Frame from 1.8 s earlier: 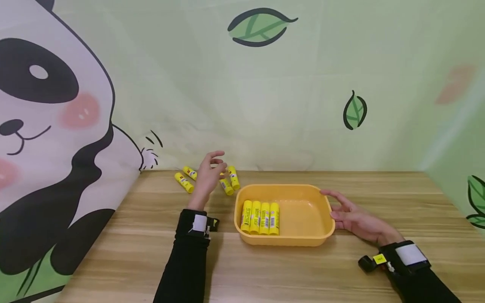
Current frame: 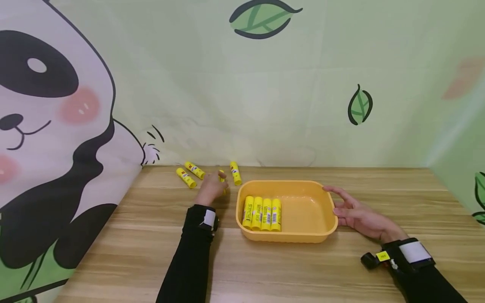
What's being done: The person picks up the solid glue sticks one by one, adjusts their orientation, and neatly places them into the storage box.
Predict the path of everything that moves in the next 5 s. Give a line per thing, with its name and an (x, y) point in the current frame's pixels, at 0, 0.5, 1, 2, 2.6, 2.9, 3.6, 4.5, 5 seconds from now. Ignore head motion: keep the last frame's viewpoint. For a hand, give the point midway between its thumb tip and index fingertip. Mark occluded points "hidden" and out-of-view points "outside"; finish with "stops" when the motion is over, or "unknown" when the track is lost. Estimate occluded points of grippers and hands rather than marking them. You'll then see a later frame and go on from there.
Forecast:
yellow glue stick: (224, 180) (223, 188) (222, 187) (235, 173) (256, 177) (269, 183) (292, 188) (291, 208) (290, 215)
left hand: (226, 178) (226, 181) (224, 179) (238, 165) (258, 173) (270, 180) (290, 186) (291, 201) (287, 207)

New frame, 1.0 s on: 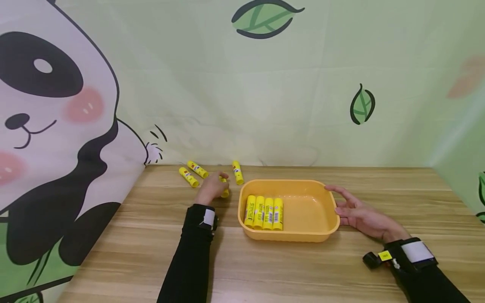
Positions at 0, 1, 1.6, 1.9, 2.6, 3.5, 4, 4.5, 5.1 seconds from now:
yellow glue stick: (224, 186) (237, 172) (258, 177) (271, 182) (294, 187) (292, 207) (291, 214) (290, 217) (289, 221)
left hand: (226, 178) (240, 165) (260, 173) (272, 179) (292, 185) (293, 201) (288, 207) (287, 207) (285, 208)

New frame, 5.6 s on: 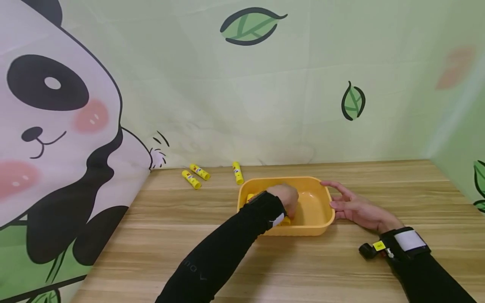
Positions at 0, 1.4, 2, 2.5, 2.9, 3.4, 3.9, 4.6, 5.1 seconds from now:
left hand: (283, 207) (289, 206) (293, 200) (283, 169) (256, 150) (234, 147) (233, 153) (239, 162) (242, 167)

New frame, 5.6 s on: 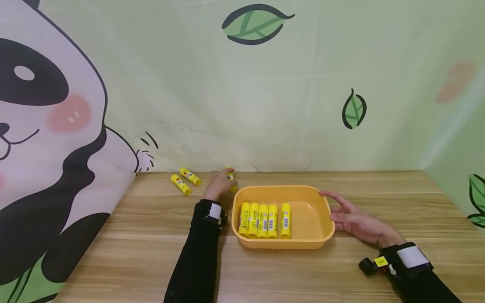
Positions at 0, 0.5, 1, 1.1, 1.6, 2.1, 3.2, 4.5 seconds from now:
yellow glue stick: (232, 181) (228, 185) (226, 186) (226, 185) (228, 176) (235, 174) (282, 187) (296, 214)
left hand: (233, 174) (230, 178) (231, 177) (231, 176) (232, 168) (240, 165) (283, 182) (297, 205)

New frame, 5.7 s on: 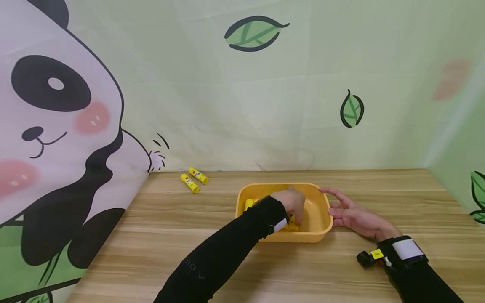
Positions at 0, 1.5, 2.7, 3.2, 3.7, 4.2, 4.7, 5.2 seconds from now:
left hand: (290, 213) (301, 199) (277, 163) (246, 150) (208, 145) (188, 153) (187, 163) (190, 169)

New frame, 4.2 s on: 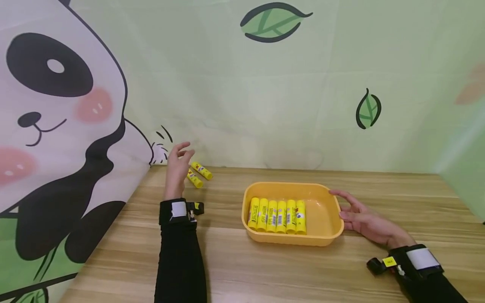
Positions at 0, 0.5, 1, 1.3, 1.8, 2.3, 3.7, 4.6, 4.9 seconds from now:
yellow glue stick: (194, 178) (194, 178) (194, 178) (195, 178) (196, 180) (196, 184) (197, 168) (218, 171) (231, 171)
left hand: (192, 148) (191, 157) (193, 164) (196, 167) (196, 169) (197, 175) (201, 160) (222, 163) (234, 163)

